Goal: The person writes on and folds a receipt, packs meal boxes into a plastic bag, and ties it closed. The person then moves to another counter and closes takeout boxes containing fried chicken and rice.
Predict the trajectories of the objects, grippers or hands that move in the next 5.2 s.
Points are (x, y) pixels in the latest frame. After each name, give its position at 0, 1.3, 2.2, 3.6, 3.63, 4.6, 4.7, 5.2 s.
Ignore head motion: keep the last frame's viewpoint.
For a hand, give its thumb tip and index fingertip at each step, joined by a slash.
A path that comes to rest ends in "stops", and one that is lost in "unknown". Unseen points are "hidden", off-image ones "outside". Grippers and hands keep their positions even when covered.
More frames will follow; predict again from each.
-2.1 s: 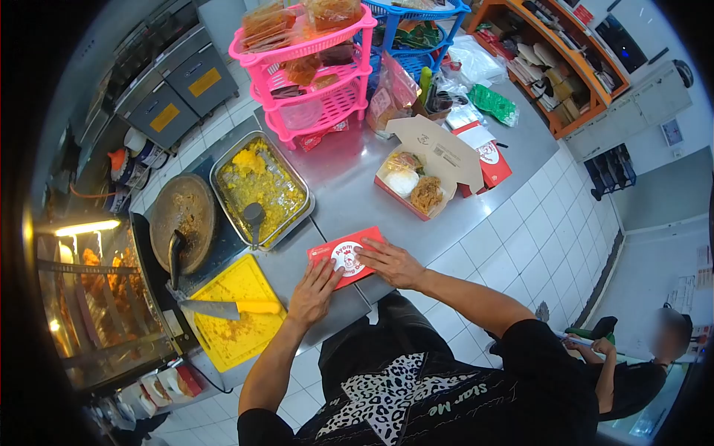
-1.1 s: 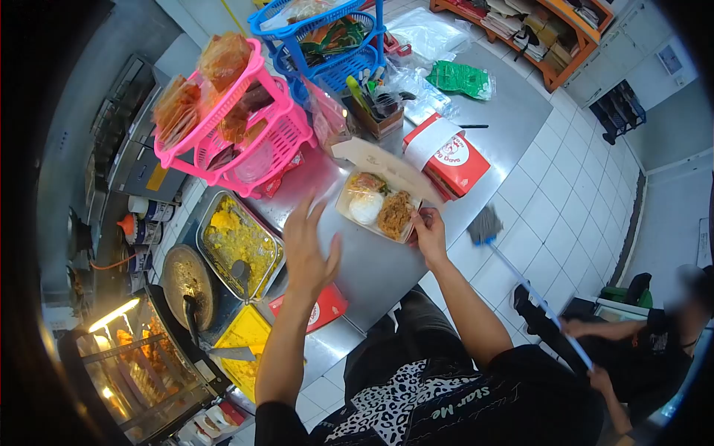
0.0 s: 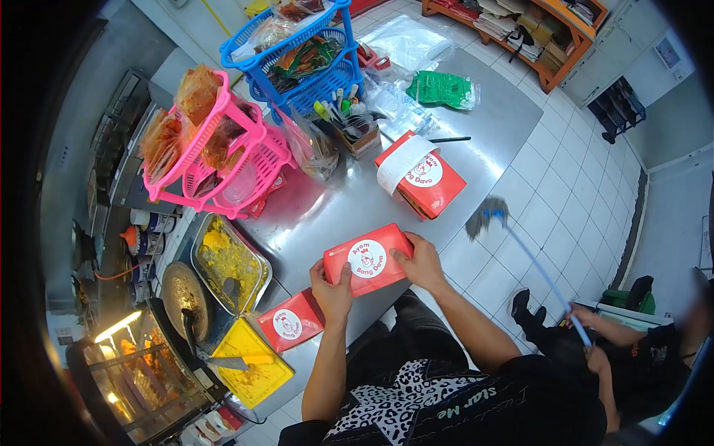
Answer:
red takeout meal box: (290, 323) (290, 323) (258, 335) (342, 223) stops
red takeout box of chicken and rice: (369, 260) (371, 268) (296, 315) (326, 247) stops
red takeout meal boxes: (423, 174) (423, 174) (423, 174) (422, 176) (423, 176) (411, 185) (409, 185) (405, 184)
long white paper receipt: (402, 161) (402, 161) (402, 161) (418, 150) (419, 151) (418, 135) (438, 129) (467, 166)
left hand: (342, 264)/(327, 259) (366, 300)/(373, 269) (279, 343)/(261, 327) (422, 171)/(402, 138) (422, 170)/(401, 138) (446, 203)/(438, 168) (447, 203)/(441, 167) (433, 192)/(395, 181)
right hand: (393, 251)/(401, 234) (400, 284)/(379, 268) (320, 309)/(321, 285) (421, 224)/(421, 194) (423, 224)/(423, 193) (448, 131)/(446, 124) (467, 133)/(465, 128) (472, 167)/(470, 151)

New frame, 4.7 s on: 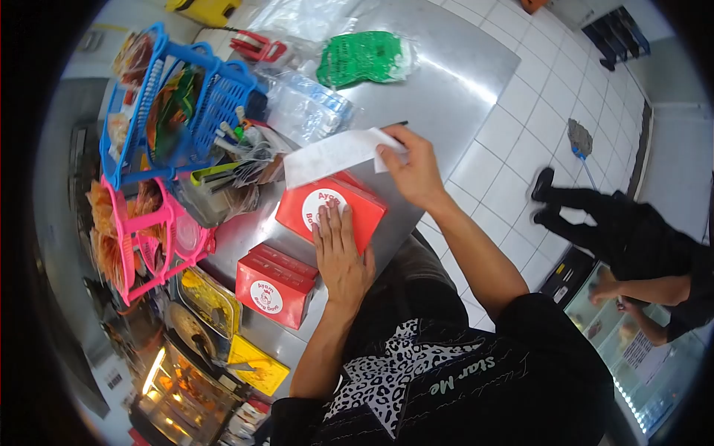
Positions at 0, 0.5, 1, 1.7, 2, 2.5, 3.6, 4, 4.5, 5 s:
red takeout meal boxes: (330, 212) (327, 209) (327, 201) (324, 189) (320, 186) (324, 202) stops
red takeout meal box: (336, 238) (336, 238) (347, 232) (361, 223) (358, 219) hidden hidden hidden (352, 201) (352, 201)
long white paper receipt: (337, 154) (394, 182) (380, 197) (414, 200) (414, 200) (390, 170) (343, 172) (371, 303) (352, 292) (341, 302)
left hand: (368, 241)/(350, 205) (343, 242)/(300, 234) (350, 246)/(299, 223) (362, 244)/(344, 216) (355, 242)/(338, 213) (346, 250)/(310, 212) (322, 198)/(300, 168) (354, 330)/(330, 323) (339, 299)/(324, 305) (361, 292)/(326, 308)
right hand: (381, 147)/(379, 136) (402, 181)/(399, 157) (394, 192)/(384, 175) (380, 222)/(378, 209) (381, 228)/(379, 214) (392, 176)/(396, 164) (410, 182)/(394, 171) (403, 271)/(400, 264) (393, 246)/(389, 225) (397, 139)/(394, 130)

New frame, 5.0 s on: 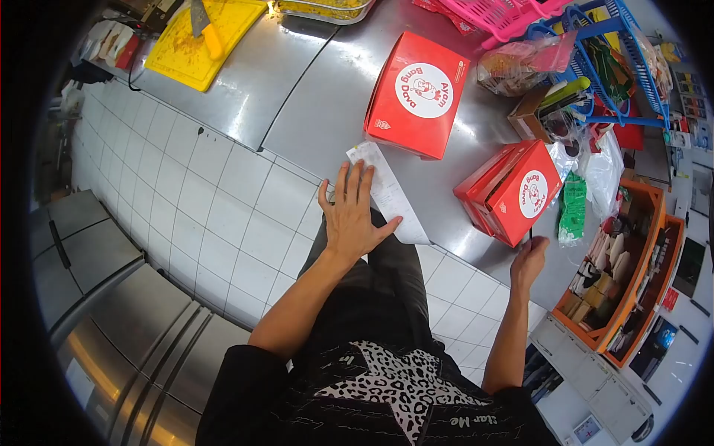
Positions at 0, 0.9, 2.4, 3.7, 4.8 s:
long white paper receipt: (390, 195) (330, 149) (329, 147) hidden (351, 158)
black pen: (530, 235) (348, 173) (344, 144) hidden hidden
clear plastic bag: hidden hidden hidden (608, 171) (646, 189)
left hand: (397, 218)/(368, 168) (341, 189)/(315, 116) (326, 158)/(331, 117) (244, 93)/(217, 72) outside
right hand: (530, 241)/(535, 238) (351, 172)/(344, 166) (335, 190)/(341, 174) (601, 189)/(601, 185) (661, 193)/(662, 188)

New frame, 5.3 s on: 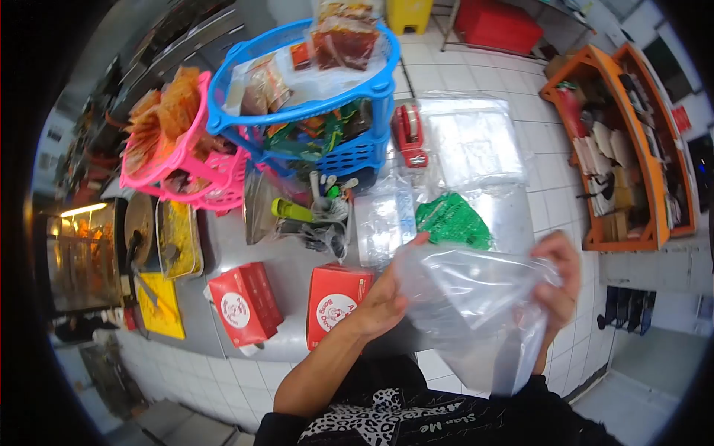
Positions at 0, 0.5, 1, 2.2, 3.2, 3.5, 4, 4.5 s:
clear plastic bag: (477, 307) (473, 268) (185, 322) hidden hidden (224, 244) stops
large clear plastic bag: hidden hidden hidden (499, 127) (507, 165) (576, 237) (555, 378) (286, 425)
left hand: (409, 299)/(428, 242) (421, 297)/(420, 267) (113, 340)/(112, 319) (471, 121)/(468, 117) (479, 156)/(486, 132) (525, 253)/(551, 199) (427, 431)/(439, 406) outside/(225, 424)
right hand: (542, 281)/(533, 255) (558, 226)/(558, 213) (522, 191)/(524, 186) (501, 172)/(506, 166) (531, 166)/(533, 177) (635, 222)/(634, 202) (638, 346)/(634, 323) (431, 419)/(444, 400)

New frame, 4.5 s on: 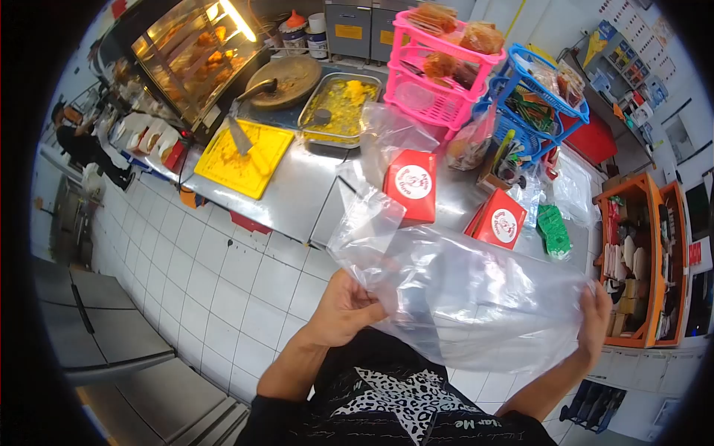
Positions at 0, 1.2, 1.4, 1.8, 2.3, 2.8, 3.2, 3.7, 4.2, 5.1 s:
large clear plastic bag: (463, 292) (267, 314) (281, 324) (109, 326) (383, 307) (586, 158) (562, 185) (563, 194) stops
left hand: (390, 307)/(393, 264) (266, 378)/(233, 341) (265, 338)/(241, 319) (186, 368)/(189, 364) (329, 343)/(334, 332) (572, 222)/(574, 194) (565, 248)/(576, 232) (559, 248)/(564, 226) (555, 257)/(561, 229) (558, 254)/(560, 232)
right hand: (586, 291)/(588, 283) (285, 219)/(296, 228) (239, 336)/(243, 329) (165, 324)/(150, 317) (449, 314)/(442, 296) (564, 258)/(568, 253) (566, 259)/(563, 259) (575, 269)/(575, 266) (569, 269)/(569, 267) (567, 270)/(568, 266)

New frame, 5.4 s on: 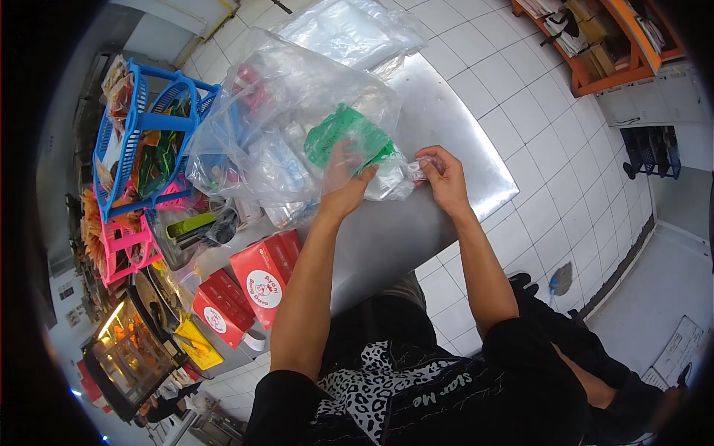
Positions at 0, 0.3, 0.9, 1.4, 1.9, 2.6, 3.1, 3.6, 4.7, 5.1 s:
red takeout meal boxes: (261, 284) (261, 284) (261, 284) (261, 284) (261, 284) (261, 284) (261, 284) (248, 272) (296, 385) (403, 346)
large clear plastic bag: (290, 117) (290, 118) (288, 118) (294, 116) (250, 140) (303, 320) (264, 327) (264, 351) (276, 342) (262, 341)
small thin clear plastic bag: (411, 173) (400, 172) (400, 168) (428, 202) (440, 174) hidden hidden hidden hidden hidden
left hand: (375, 168)/(351, 141) (374, 165)/(353, 142) (381, 171)/(353, 143) (383, 159)/(347, 135) (326, 209)/(314, 163) (196, 364)/(171, 317) (198, 358)/(165, 318) (213, 313)/(176, 278) (208, 295)/(213, 284) (293, 387)/(283, 374)
right hand: (423, 166)/(415, 159) (410, 170)/(411, 167) (413, 161)/(410, 166) (469, 212)/(471, 212) (445, 187)/(461, 168) (329, 291)/(292, 266) (332, 289)/(299, 272) (249, 323)/(241, 301) (303, 418)/(288, 383) (374, 397)/(379, 354)

